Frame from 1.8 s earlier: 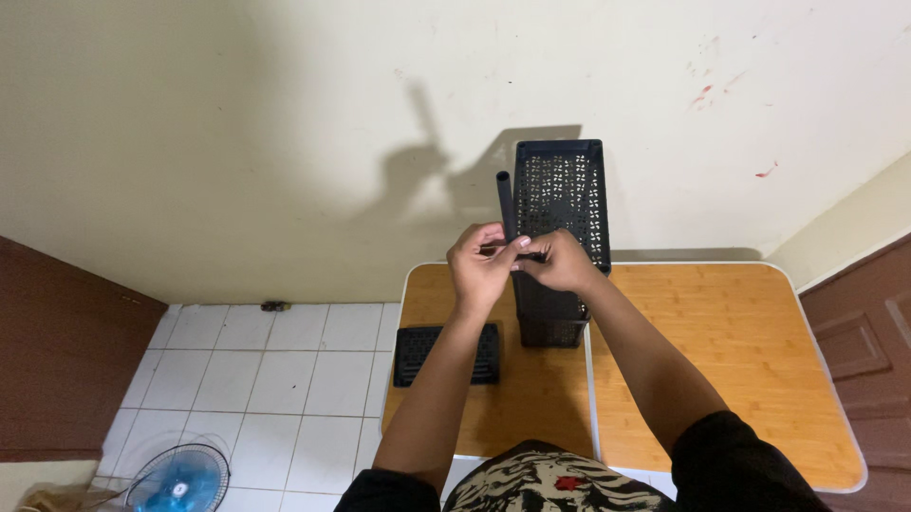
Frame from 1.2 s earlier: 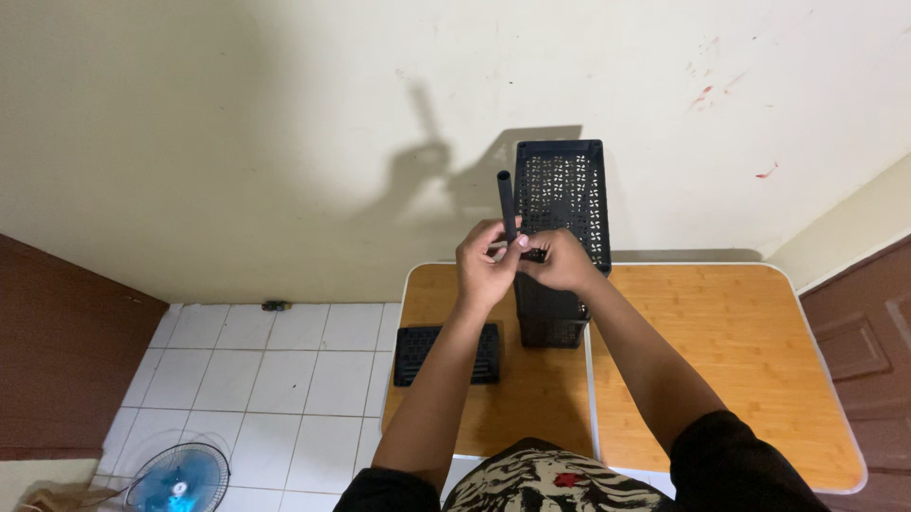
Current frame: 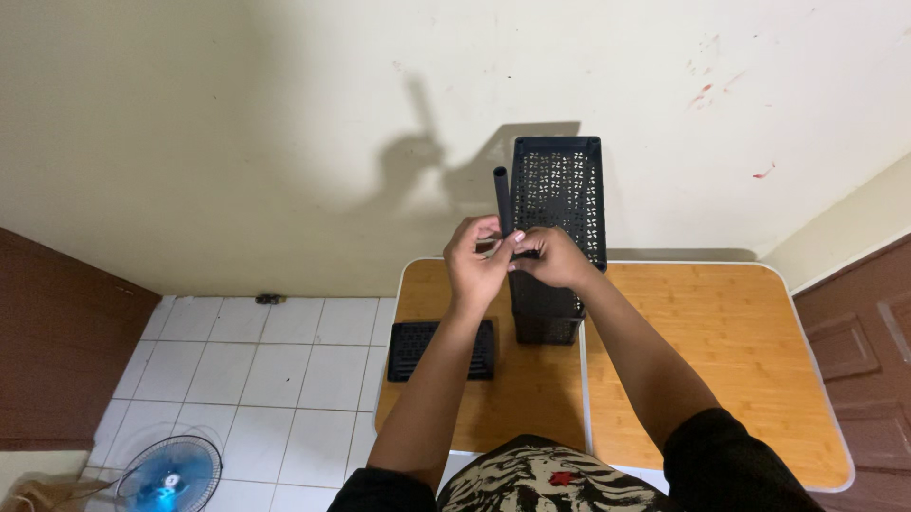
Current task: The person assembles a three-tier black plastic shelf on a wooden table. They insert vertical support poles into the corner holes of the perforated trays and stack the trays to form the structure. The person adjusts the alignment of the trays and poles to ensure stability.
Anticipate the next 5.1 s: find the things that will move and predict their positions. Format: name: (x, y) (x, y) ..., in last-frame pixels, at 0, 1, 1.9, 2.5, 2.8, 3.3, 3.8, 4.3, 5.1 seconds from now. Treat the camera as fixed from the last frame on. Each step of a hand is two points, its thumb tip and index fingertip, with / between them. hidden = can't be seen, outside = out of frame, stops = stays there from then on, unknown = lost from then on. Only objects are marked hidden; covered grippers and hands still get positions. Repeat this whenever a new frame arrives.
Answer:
black plastic support pole: (505, 212) (506, 213) (506, 211) (505, 209) (506, 207) (509, 207) (508, 205) (508, 202) (494, 194)
left hand: (518, 232)/(499, 221) (517, 237)/(505, 225) (519, 238)/(505, 223) (518, 237)/(504, 217) (513, 235)/(507, 214) (516, 231)/(511, 208) (517, 226)/(510, 205) (514, 222)/(503, 200) (505, 209)/(495, 186)
right hand: (511, 269)/(504, 253) (511, 267)/(507, 251) (511, 266)/(509, 252) (513, 265)/(511, 251) (513, 261)/(516, 244) (515, 261)/(513, 246) (515, 262)/(510, 247) (515, 260)/(508, 244) (516, 250)/(509, 239)

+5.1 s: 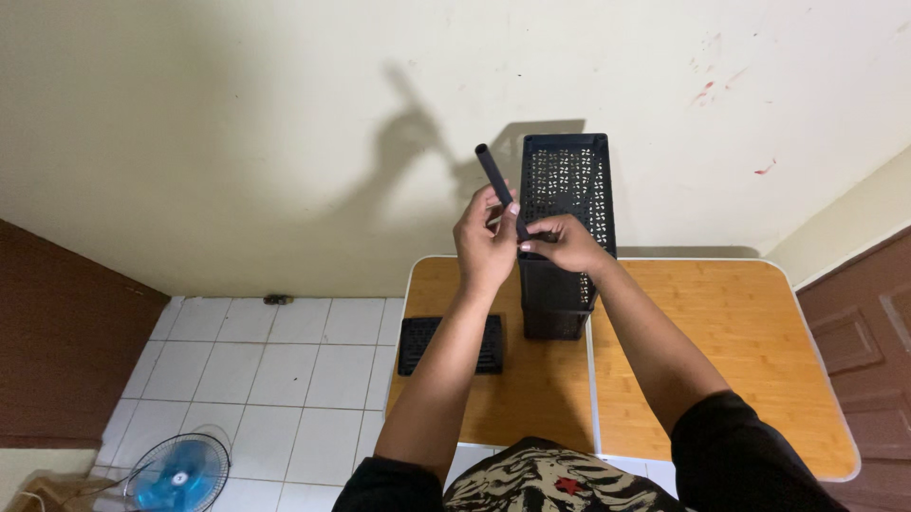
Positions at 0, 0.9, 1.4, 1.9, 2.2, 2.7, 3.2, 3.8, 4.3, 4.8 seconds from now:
black plastic support pole: (503, 192) (433, 195) (362, 206) (354, 212) (359, 220) (371, 220) (375, 229) (386, 257) (386, 285) (398, 320)
left hand: (514, 206)/(504, 183) (368, 202)/(351, 199) (300, 220)/(296, 217) (283, 227)/(276, 233) (285, 239)/(280, 248) (299, 230)/(294, 243) (311, 224)/(298, 225) (333, 262)/(335, 246) (338, 287)/(334, 276) (348, 326)/(348, 313)
right hand: (524, 248)/(517, 238) (513, 191)/(515, 175) (460, 193)/(457, 198) (452, 200)/(446, 197) (453, 197)/(448, 197) (463, 199)/(460, 208) (472, 231)/(471, 235) (461, 268)/(460, 254) (463, 292)/(457, 280) (461, 323)/(456, 314)

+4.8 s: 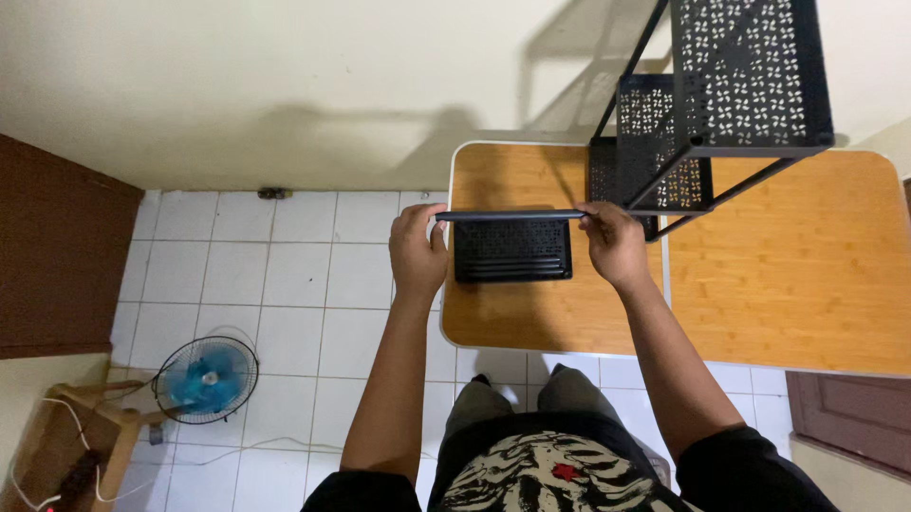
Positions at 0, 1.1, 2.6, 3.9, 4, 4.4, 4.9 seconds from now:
black plastic support pole: (511, 215) (505, 254) (548, 279) stops
three-tier black plastic shelf: (680, 131) (680, 131) (680, 131) (727, 143) (725, 145) (725, 141) (730, 149)
left hand: (441, 223)/(443, 207) (465, 264)/(461, 247) (492, 235)/(480, 194) (806, 211)/(804, 166) (787, 209)/(801, 166) (734, 200)/(796, 165) (741, 186)/(792, 166)
right hand: (585, 218)/(579, 206) (551, 253)/(548, 247) (595, 242)/(601, 219) (810, 210)/(824, 159) (818, 206)/(821, 157) (826, 200)/(817, 159) (828, 206)/(818, 162)

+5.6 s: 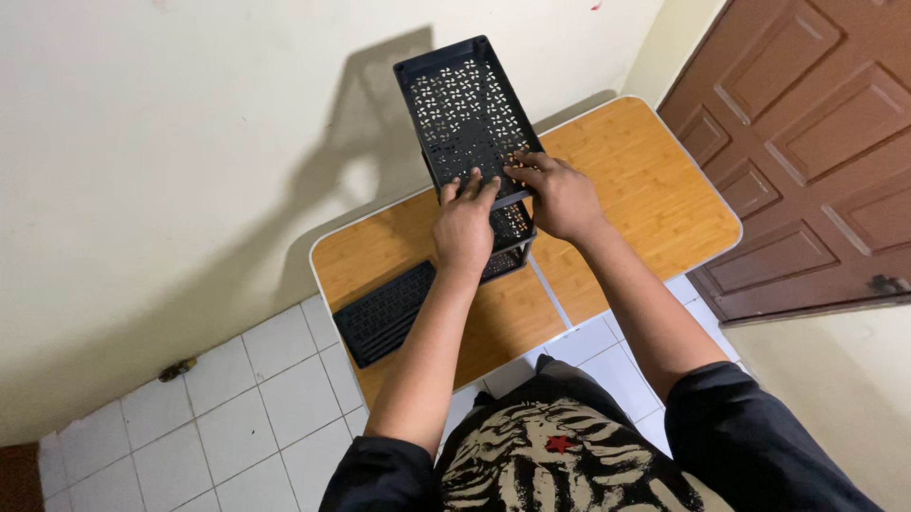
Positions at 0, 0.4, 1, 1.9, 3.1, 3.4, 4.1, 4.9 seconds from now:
three-tier black plastic shelf: (483, 174) (490, 168) (498, 171) (504, 186) (505, 192) stops
left hand: (476, 206)/(495, 179) (509, 192)/(496, 177) (460, 180)/(433, 147) (472, 187)/(434, 147) (475, 188)/(431, 143) (476, 187)/(429, 143) (480, 187)/(428, 151) (486, 196)/(431, 167)
right hand: (541, 197)/(508, 170) (519, 175)/(502, 118) (546, 157)/(548, 108) (546, 157)/(558, 118) (532, 160)/(554, 100) (545, 159)/(553, 104) (543, 150)/(546, 95) (540, 152)/(539, 98)

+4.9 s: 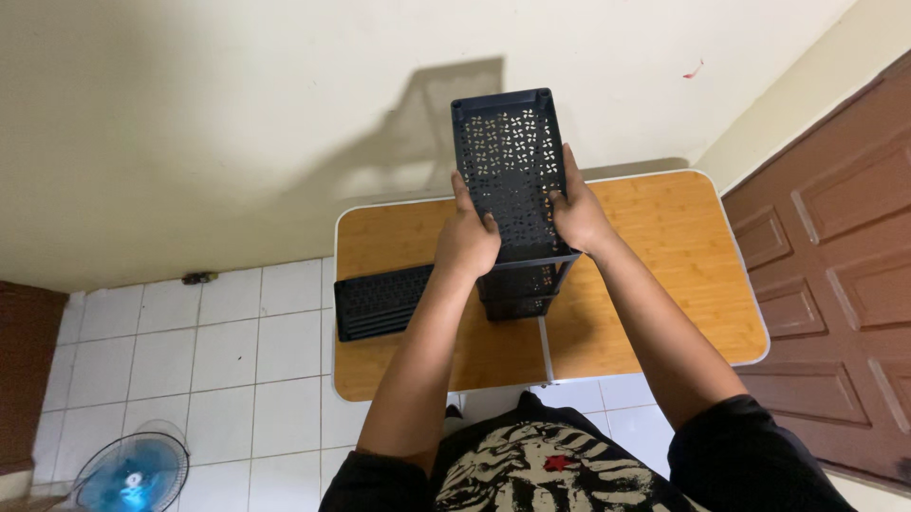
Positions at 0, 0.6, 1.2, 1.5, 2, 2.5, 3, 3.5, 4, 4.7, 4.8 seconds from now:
three-tier black plastic shelf: (515, 220) (519, 218) (515, 214) (518, 219) (509, 239) (508, 251) (513, 288) (529, 316) (529, 327) stops
left hand: (487, 217)/(446, 173) (491, 217)/(452, 165) (493, 216)/(452, 158) (496, 226)/(453, 169) (488, 242)/(451, 186) (476, 244)/(485, 219) (476, 261)/(493, 249) (494, 280)/(501, 265) (518, 289)/(508, 279) (535, 310)/(521, 291) (538, 313)/(521, 292)
right hand: (556, 194)/(571, 143) (566, 193)/(579, 147) (562, 193)/(576, 142) (553, 199)/(546, 158) (534, 216)/(523, 192) (534, 213)/(535, 195) (539, 231)/(539, 216) (561, 238)/(558, 232) (568, 269)/(558, 260) (590, 268)/(583, 276) (589, 269)/(582, 277)

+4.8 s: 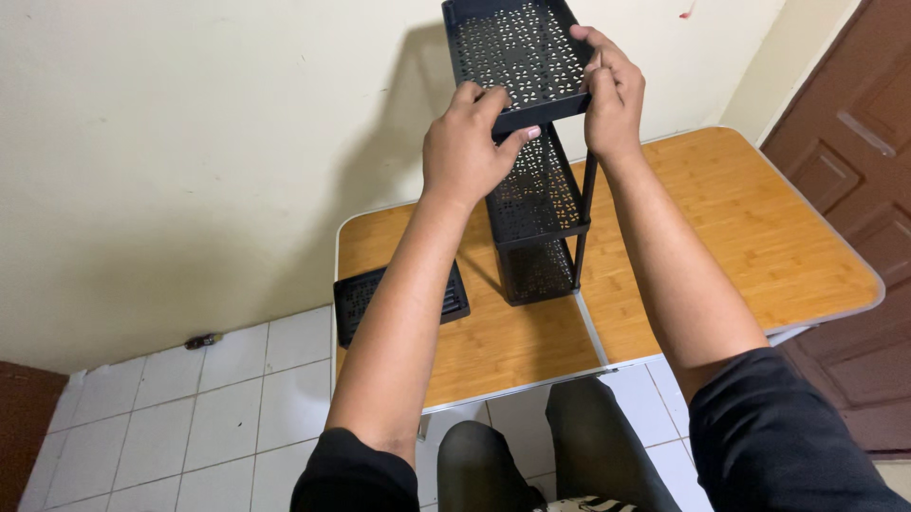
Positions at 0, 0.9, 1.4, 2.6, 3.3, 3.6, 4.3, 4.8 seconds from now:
three-tier black plastic shelf: (535, 176) (559, 158) (561, 154) (534, 173) (553, 158) (556, 165) (564, 172) (565, 168)
left hand: (535, 133)/(504, 105) (564, 121)/(503, 102) (565, 119)/(505, 103) (561, 133)/(506, 124) (567, 119)/(509, 99) (525, 116)/(536, 81) (577, 125)/(573, 95) (601, 119)/(588, 81)
right hand: (599, 72)/(592, 90) (594, 66)/(578, 72) (595, 65)/(581, 71) (614, 78)/(608, 85) (617, 58)/(601, 52) (601, 68)/(596, 55) (610, 103)/(631, 53) (609, 107)/(629, 50)

